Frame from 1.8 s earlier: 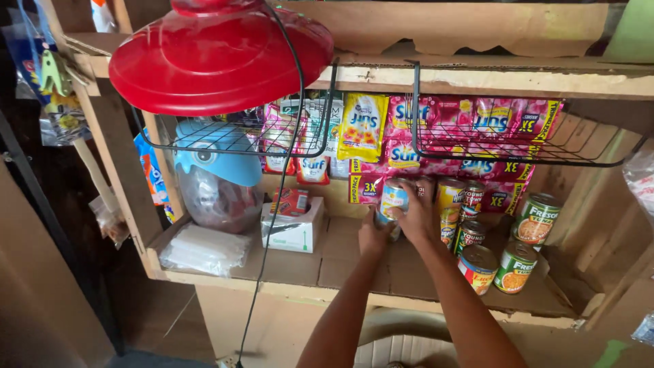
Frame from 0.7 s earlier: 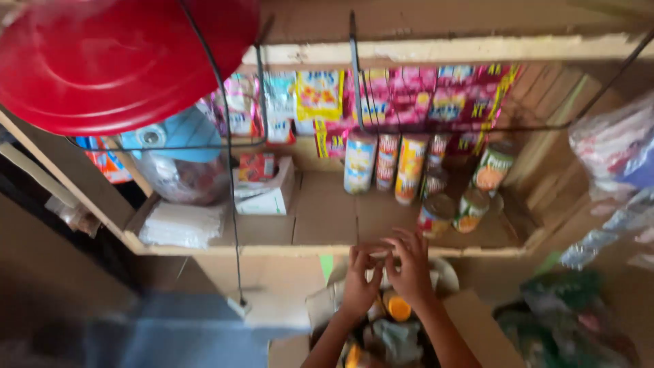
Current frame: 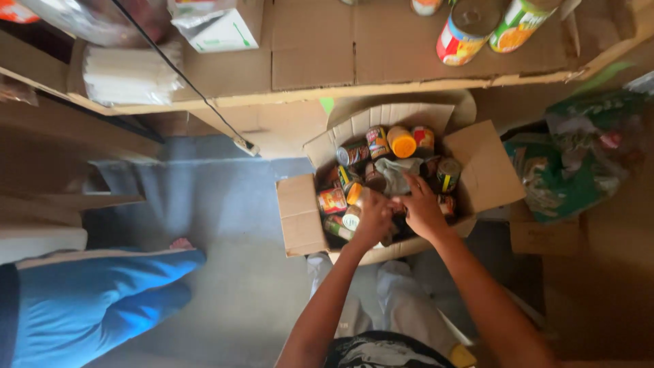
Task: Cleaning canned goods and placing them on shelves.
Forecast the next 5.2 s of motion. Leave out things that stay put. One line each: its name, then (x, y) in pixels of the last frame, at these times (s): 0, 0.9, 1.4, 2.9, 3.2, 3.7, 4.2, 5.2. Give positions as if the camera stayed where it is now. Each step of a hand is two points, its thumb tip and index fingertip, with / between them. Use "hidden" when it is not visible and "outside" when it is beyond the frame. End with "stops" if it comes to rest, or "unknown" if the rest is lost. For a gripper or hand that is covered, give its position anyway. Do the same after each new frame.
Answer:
peanut butter jar with orange lid: (360, 195) (365, 192) (377, 190) (482, 234) (482, 246) (473, 251) (489, 255) (436, 205)
pale wiping cloth: (396, 172) (394, 187) (394, 183) (466, 194) (470, 201) (450, 209) (456, 193) (427, 215)
left hand: (391, 213)/(396, 205) (365, 200)/(346, 185) (388, 203)/(362, 183) (450, 193)/(418, 158) (430, 191)/(407, 153) (429, 188)/(440, 167) (431, 191)/(423, 162) (403, 164)/(390, 145)
right hand: (408, 207)/(398, 198) (402, 185)/(399, 182) (400, 187)/(391, 179) (461, 185)/(454, 173) (496, 181)/(480, 171) (476, 201)/(464, 178) (470, 177)/(463, 161) (439, 225)/(433, 208)

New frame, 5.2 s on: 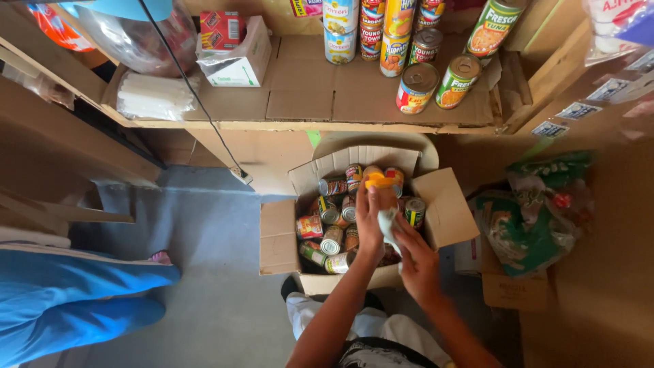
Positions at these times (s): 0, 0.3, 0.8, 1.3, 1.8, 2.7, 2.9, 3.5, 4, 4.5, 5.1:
peanut butter jar with orange lid: (382, 196) (407, 221) (401, 223) (389, 204) (392, 204) (400, 178) (418, 186) (456, 189) (439, 195) (452, 207) (447, 207)
pale wiping cloth: (389, 227) (438, 203) (429, 209) (403, 207) (411, 226) (408, 231) (409, 231) (437, 230) (452, 230) (464, 210) (515, 227)
left hand: (375, 189)/(367, 176) (419, 230)/(384, 178) (417, 238)/(389, 190) (363, 192)/(385, 181) (400, 212)/(393, 185) (417, 199)/(367, 141) (438, 212)/(389, 146) (454, 220)/(439, 135) (454, 191)/(444, 165) (441, 192)/(457, 189) (428, 186)/(460, 190)
right hand: (401, 241)/(397, 225) (457, 200)/(448, 190) (462, 185)/(451, 193) (395, 216)/(409, 191) (418, 209)/(415, 208) (429, 212)/(420, 203) (451, 193)/(422, 179) (437, 218)/(453, 174) (454, 215)/(462, 198) (470, 237)/(465, 213) (566, 230)/(547, 206)

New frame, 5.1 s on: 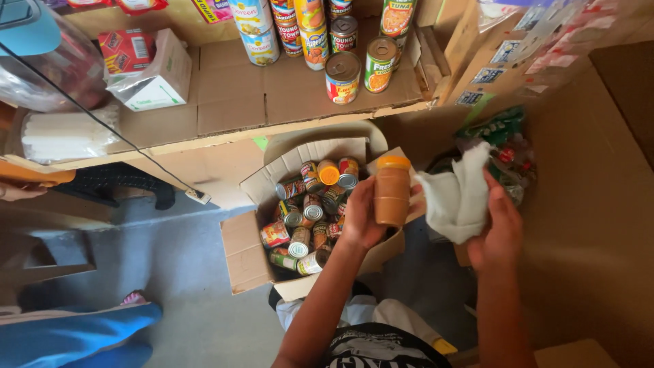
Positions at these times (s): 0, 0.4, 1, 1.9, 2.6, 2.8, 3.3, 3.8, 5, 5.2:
peanut butter jar with orange lid: (392, 191) (396, 191) (410, 203) (382, 209) (374, 204) (384, 207) (410, 212) (466, 220) (475, 215) (476, 222)
pale wiping cloth: (456, 196) (369, 217) (419, 191) (403, 194) (422, 196) (386, 204) (425, 213) (465, 240) (494, 236) (514, 256)
left hand: (369, 175)/(401, 172) (378, 189)/(392, 173) (406, 205)/(392, 171) (366, 198)/(362, 171) (368, 197)/(374, 188) (373, 193)/(376, 172) (390, 187)/(405, 171) (460, 203)/(462, 178) (468, 201)/(481, 190) (476, 206)/(479, 192)
right hand: (498, 189)/(480, 170) (375, 218)/(388, 181) (431, 193)/(412, 181) (408, 193)/(389, 199) (453, 186)/(436, 173) (381, 220)/(379, 196) (443, 205)/(431, 191) (477, 215)/(470, 204) (493, 253)/(493, 229) (531, 262)/(515, 250)

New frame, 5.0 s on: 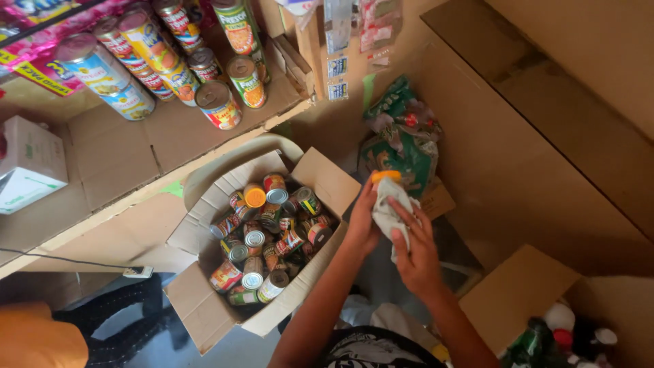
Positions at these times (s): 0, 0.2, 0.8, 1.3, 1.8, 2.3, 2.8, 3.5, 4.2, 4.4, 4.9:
peanut butter jar with orange lid: (385, 194) (388, 201) (397, 202) (376, 199) (379, 196) (387, 195) (407, 202) (427, 218) (444, 231) (435, 211) (431, 218)
pale wiping cloth: (392, 213) (426, 219) (393, 244) (422, 203) (408, 185) (448, 197) (426, 206) (458, 225) (440, 226) (445, 223) (435, 226)
left hand: (373, 185)/(382, 170) (379, 187)/(381, 172) (416, 219)/(391, 177) (394, 212)/(366, 170) (391, 213)/(377, 173) (401, 206)/(386, 167) (419, 210)/(404, 159) (410, 194)/(437, 206) (441, 207)/(449, 197) (428, 196)/(431, 184) (416, 191)/(438, 195)
right hand: (396, 229)/(391, 206) (438, 220)/(426, 213) (409, 212)/(393, 206) (428, 194)/(423, 187) (411, 205)/(407, 188) (451, 188)/(457, 183) (421, 204)/(418, 184) (431, 215)/(445, 174) (477, 214)/(452, 201) (445, 225)/(441, 214) (466, 211)/(444, 198)

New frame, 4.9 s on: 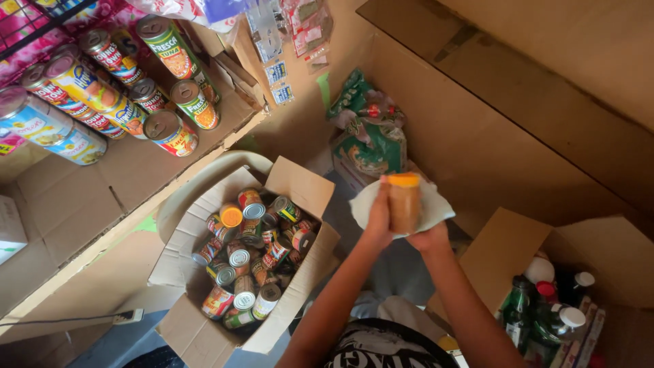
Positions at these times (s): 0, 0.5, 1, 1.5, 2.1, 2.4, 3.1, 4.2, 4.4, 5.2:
peanut butter jar with orange lid: (404, 202) (398, 192) (404, 207) (348, 195) (259, 190) (251, 163) (212, 88) (215, 108) stops
pale wiping cloth: (405, 210) (399, 204) (365, 193) (351, 225) (304, 225) (256, 240) (256, 240) (266, 244) (277, 241) (272, 215)
left hand: (382, 181)/(405, 180) (385, 187)/(383, 169) (411, 220)/(391, 183) (371, 202)/(334, 176) (285, 188)/(244, 174) (272, 168)/(235, 147) (242, 121)/(220, 109) (276, 254)/(264, 245) (283, 243)/(272, 236) (287, 249)/(289, 242)
right hand: (435, 189)/(412, 181) (415, 189)/(396, 179) (392, 205)/(383, 196) (370, 202)/(355, 199) (302, 212)/(303, 201) (277, 186)/(269, 147) (222, 108)/(226, 68) (286, 265)/(274, 258) (288, 261)/(285, 237) (289, 228)/(274, 212)

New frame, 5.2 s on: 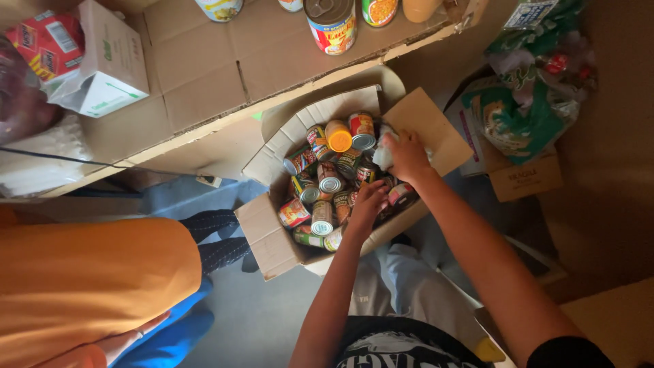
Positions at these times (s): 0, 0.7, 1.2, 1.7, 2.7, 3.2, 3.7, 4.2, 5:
pale wiping cloth: (386, 149) (467, 160) (576, 242) outside (653, 238) (647, 240) (606, 211) (591, 208) (599, 224)
dark green can with yellow stripe: (420, 152) (436, 149) (555, 190) (556, 191) (559, 192) (573, 197) (555, 192) (540, 188) hidden
left hand: (380, 191)/(382, 182) (408, 173)/(408, 166) (582, 212)/(572, 178) (596, 182)/(610, 193) (587, 168)/(603, 172) (595, 165)/(625, 184) (565, 181)/(579, 176) (548, 158)/(577, 167) (532, 158)/(566, 172)
right hand: (392, 169)/(385, 144) (452, 152)/(472, 134) (582, 231)/(579, 218) (608, 254)/outside outside outside (561, 246)/(623, 212) (550, 230)/(565, 207) (556, 250)/(580, 215)

